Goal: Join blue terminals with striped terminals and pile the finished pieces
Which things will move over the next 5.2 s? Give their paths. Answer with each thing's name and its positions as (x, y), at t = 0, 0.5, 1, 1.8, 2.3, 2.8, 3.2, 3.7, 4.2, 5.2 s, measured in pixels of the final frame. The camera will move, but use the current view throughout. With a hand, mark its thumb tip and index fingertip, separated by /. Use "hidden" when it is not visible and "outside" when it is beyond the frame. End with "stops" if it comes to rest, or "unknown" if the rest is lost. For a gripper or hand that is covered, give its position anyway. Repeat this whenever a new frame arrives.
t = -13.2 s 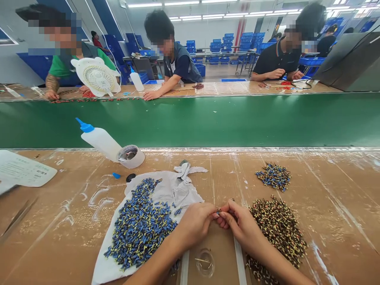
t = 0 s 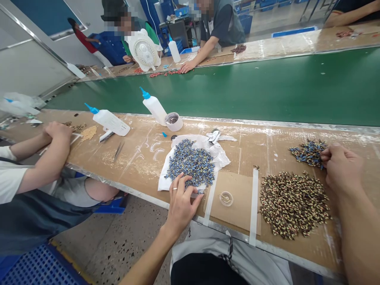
left hand: (199, 194)/(197, 194) (201, 192)/(201, 192) (201, 191)/(202, 191) (204, 194)/(207, 195) (203, 195)/(205, 199) (197, 168)/(197, 169) (215, 187)/(214, 164) (202, 164)/(200, 150) (213, 172)/(214, 171) (206, 148)/(207, 150)
right hand: (333, 146)/(324, 153) (332, 147)/(324, 154) (331, 147)/(323, 153) (330, 147)/(321, 153) (329, 146)/(321, 153) (327, 146)/(320, 153) (327, 145)/(319, 153) (327, 144)/(319, 153) (327, 144)/(318, 153) (324, 142)/(315, 152)

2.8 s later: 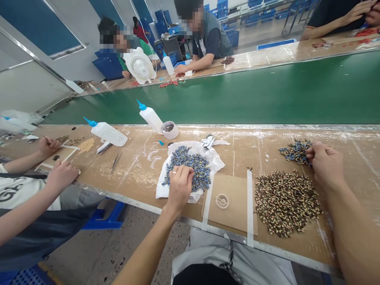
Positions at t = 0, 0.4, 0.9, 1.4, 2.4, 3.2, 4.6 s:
blue terminal: hidden hidden hidden hidden (202, 152) (233, 168) (238, 168)
left hand: (193, 173)/(193, 175) (212, 191)/(210, 169) (198, 169)/(195, 156) (209, 176)/(210, 176) (201, 154)/(202, 156) (233, 167)/(236, 167) (237, 169)/(241, 165)
right hand: (313, 145)/(307, 152) (312, 144)/(306, 152) (312, 143)/(306, 152) (312, 143)/(306, 152) (308, 141)/(303, 151) (312, 140)/(308, 149) (217, 198)/(218, 200)

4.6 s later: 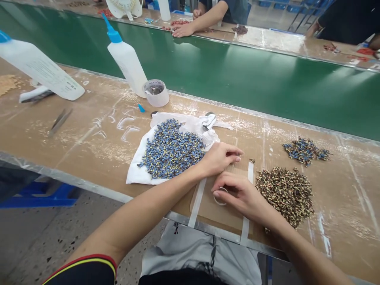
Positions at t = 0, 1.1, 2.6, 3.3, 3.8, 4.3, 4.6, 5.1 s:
wooden toothpick: (223, 190) hidden (247, 161) (231, 192) (221, 188) stops
left hand: (239, 160)/(244, 156) (243, 162)/(241, 161) (247, 168)/(242, 167) (245, 162)/(242, 162) (244, 159)/(239, 158) (245, 151)/(240, 151) (244, 158)/(238, 158) (243, 159)/(238, 159)
right hand: (216, 193)/(216, 196) (225, 193)/(225, 197) (255, 162)/(253, 160) (238, 194)/(236, 194) (230, 192)/(225, 180) (300, 155)/(296, 158) (298, 164)/(296, 166) (295, 165)/(291, 164)

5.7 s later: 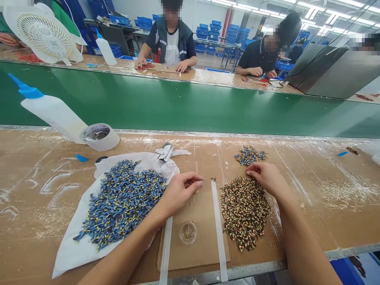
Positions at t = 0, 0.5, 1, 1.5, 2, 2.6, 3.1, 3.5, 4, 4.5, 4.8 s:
blue terminal: (201, 182) (199, 178) (201, 180) (204, 182) (206, 187) stops
brown and gold striped terminal: hidden hidden (240, 164) (224, 172) (213, 180) (210, 184) stops
left hand: (203, 183)/(205, 182) (200, 179)/(202, 184) (202, 181)/(206, 185) (203, 184)/(209, 184) (206, 189)/(209, 187) (209, 190)/(210, 189) (209, 189)/(208, 189) (208, 185)/(207, 186) stops
right hand: (249, 172)/(248, 174) (245, 168)/(242, 169) (241, 167)/(240, 166) (226, 175)/(224, 173) (215, 183)/(213, 181) (212, 188)/(210, 186) (211, 189)/(210, 188) (213, 184)/(214, 184) (212, 183)/(213, 185) stops

